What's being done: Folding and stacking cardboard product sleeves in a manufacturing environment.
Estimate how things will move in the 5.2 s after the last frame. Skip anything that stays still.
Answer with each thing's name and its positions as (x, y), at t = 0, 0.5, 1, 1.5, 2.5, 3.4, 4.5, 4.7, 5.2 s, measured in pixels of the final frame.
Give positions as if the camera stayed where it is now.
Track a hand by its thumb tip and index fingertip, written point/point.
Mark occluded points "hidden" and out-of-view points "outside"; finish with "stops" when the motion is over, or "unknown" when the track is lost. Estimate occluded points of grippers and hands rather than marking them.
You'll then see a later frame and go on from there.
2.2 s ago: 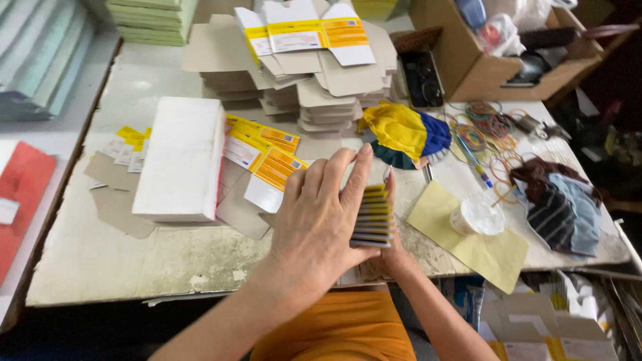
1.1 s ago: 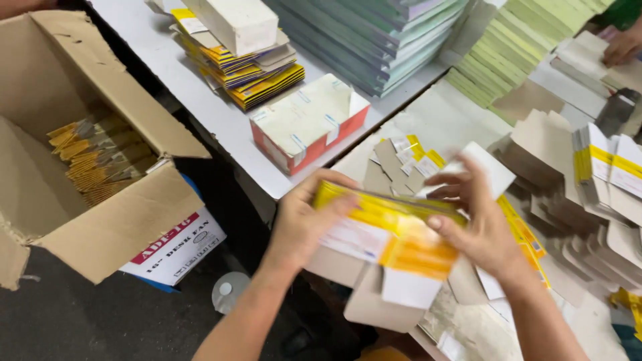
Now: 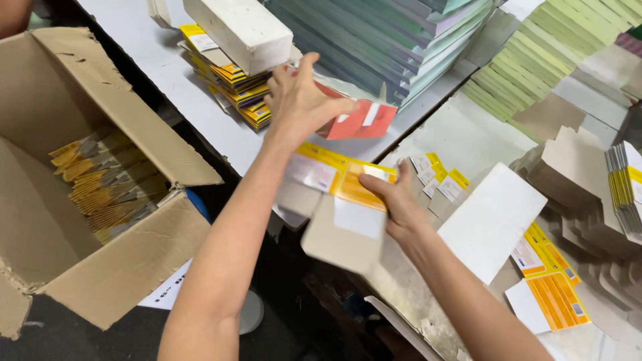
bundle of folded yellow sleeves: (336, 196) (345, 183) (348, 178) (347, 173) (342, 167) (367, 157) (341, 128) stops
red and white taped block: (346, 110) (325, 127) (329, 131) (327, 124) (323, 120) (324, 155) (307, 140) (309, 147) (309, 147)
small pile of folded yellow sleeves: (547, 286) (547, 286) (547, 286) (547, 286) (547, 286) (547, 286) (547, 286) (547, 286) (527, 264)
left hand: (353, 111)/(312, 55) (329, 172)/(280, 123) (325, 181)/(285, 131) (325, 179)/(283, 127) (337, 162)/(298, 98) (343, 234)/(320, 155) (360, 197)/(311, 153) (402, 241)/(373, 204) (511, 247)/(508, 184)
right hand: (364, 180)/(400, 163) (359, 157)/(405, 156) (367, 152)/(408, 147) (359, 160)/(411, 132) (356, 158)/(396, 159) (375, 142)/(402, 103) (429, 144)/(436, 103) (576, 239)/(611, 196) (528, 266)/(573, 234)

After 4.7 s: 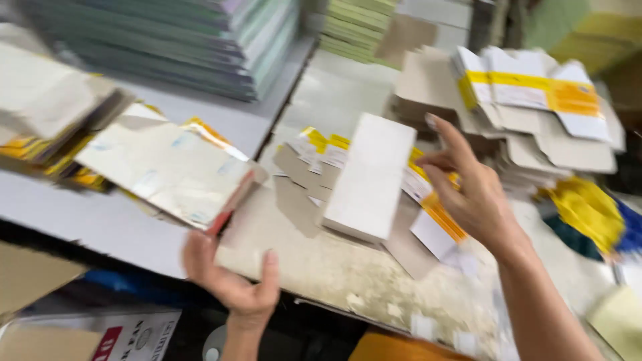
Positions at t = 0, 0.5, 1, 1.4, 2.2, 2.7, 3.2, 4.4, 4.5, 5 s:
white block with a red side: (369, 176) (368, 168) (328, 178) (318, 180) (317, 175) stops
small pile of folded yellow sleeves: (433, 206) (424, 203) (390, 189) (388, 188) (420, 189) stops
yellow and white cardboard sleeve: (532, 92) (532, 92) (532, 92) (532, 92) (572, 180) (518, 335) (517, 348) (504, 341) stops
left hand: (271, 252)/(200, 241) (397, 194)/(366, 137) (359, 203)/(317, 151) (354, 201)/(334, 156) (494, 251)/(479, 206) (496, 302)/(488, 329) (500, 334)/(498, 303) (494, 342)/(474, 292) (493, 341)/(474, 293) (495, 342)/(473, 304)
right hand: (427, 172)/(437, 118) (421, 204)/(444, 157) (366, 174)/(391, 124) (395, 149)/(406, 110) (610, 228)/outside (587, 352)/(617, 310) (552, 348)/(605, 315) (580, 338)/(560, 313) (581, 341)/(559, 315) (569, 323)/(545, 305)

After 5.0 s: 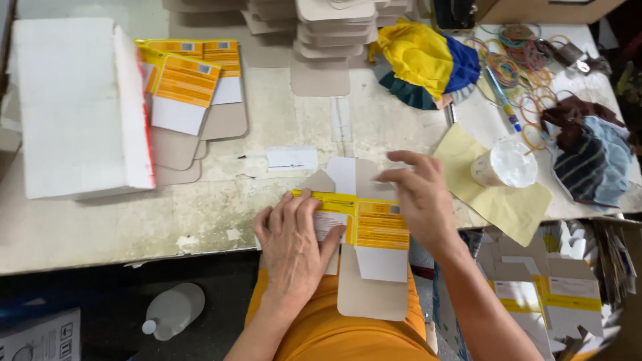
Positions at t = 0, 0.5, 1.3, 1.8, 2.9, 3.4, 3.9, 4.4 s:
white block with a red side: (80, 106) (80, 106) (80, 106) (80, 106) (95, 111) (83, 114) stops
yellow and white cardboard sleeve: (353, 223) (345, 221) (336, 244) (308, 237) (184, 109) stops
yellow and white cardboard sleeve: outside outside outside outside outside outside (343, 201) (320, 219)
left hand: (342, 230)/(315, 203) (325, 229)/(305, 206) (288, 228)/(299, 223) (278, 224)/(264, 221) (142, 162)/(87, 106) (171, 147)/(102, 99) (319, 194)/(318, 172) (287, 198)/(299, 197)
right hand: (403, 187)/(379, 178) (365, 209)/(365, 171) (407, 186)/(414, 155) (343, 193)/(343, 159) (190, 72)/outside outside (407, 220)/(424, 168) (356, 182)/(382, 137)

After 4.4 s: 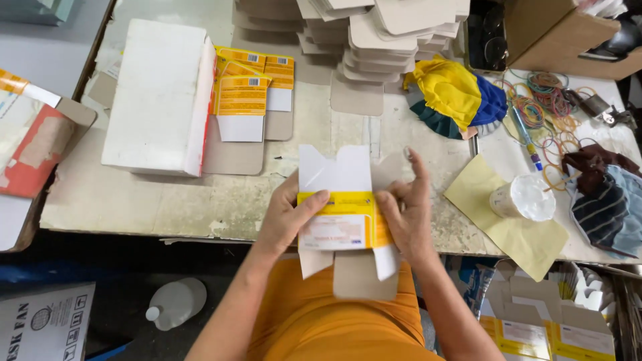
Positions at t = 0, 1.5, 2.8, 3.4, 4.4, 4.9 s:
yellow and white cardboard sleeve: (346, 221) (362, 221) (356, 224) (343, 223) (356, 248) (294, 131)
left hand: (322, 195)/(331, 196) (352, 226)/(329, 187) (323, 217)/(327, 212) (319, 215)/(323, 192) (325, 215)/(327, 214) (229, 151)/(171, 102)
right hand: (384, 191)/(412, 153) (424, 202)/(398, 179) (396, 186)/(424, 150) (350, 217)/(383, 160) (400, 202)/(412, 165) (327, 110)/(351, 43)

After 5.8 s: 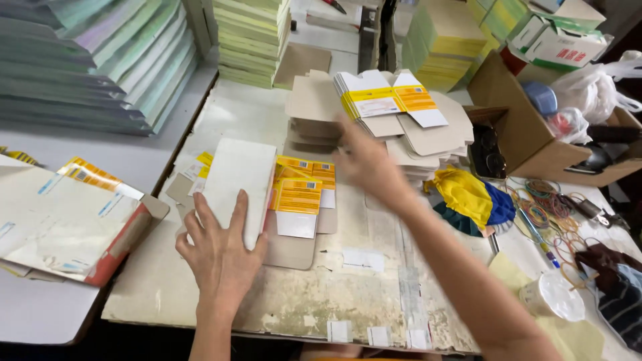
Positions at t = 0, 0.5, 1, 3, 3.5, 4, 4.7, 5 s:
yellow and white cardboard sleeve: (393, 100) (393, 100) (393, 100) (393, 100) (393, 100) (393, 97) (436, 179) (424, 279)
right hand: (335, 154)/(340, 113) (409, 114)/(435, 80) (406, 113)/(430, 80) (411, 114)/(434, 79) (404, 118)/(428, 80) (409, 119)/(437, 83) (460, 215)/(500, 168) (454, 316)/(467, 271)

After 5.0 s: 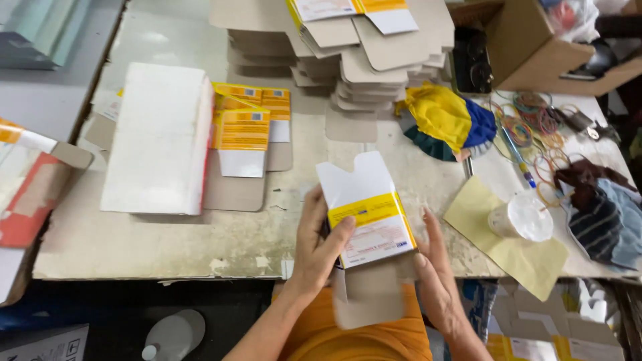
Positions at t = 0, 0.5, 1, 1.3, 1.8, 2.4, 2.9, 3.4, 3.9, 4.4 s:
yellow and white cardboard sleeve: (368, 229) (363, 247) (355, 252) (356, 244) (367, 238) (357, 238) (350, 237) (355, 238) (368, 259) (348, 253)
left hand: (352, 222)/(343, 189) (346, 226)/(349, 240) (332, 247)/(316, 194) (325, 231)/(314, 192) (346, 250)/(328, 211) (340, 246)/(327, 213) (335, 248)/(320, 227) (335, 235)/(337, 223) (337, 238)/(341, 233) (321, 231)/(310, 224)
right hand: (414, 257)/(431, 210) (401, 211)/(412, 184) (385, 234)/(416, 184) (488, 225)/(481, 198) (480, 212)/(483, 188) (411, 203)/(399, 195) (350, 220)/(327, 210) (390, 219)/(428, 183) (426, 215)/(445, 186) (381, 211)/(392, 172)

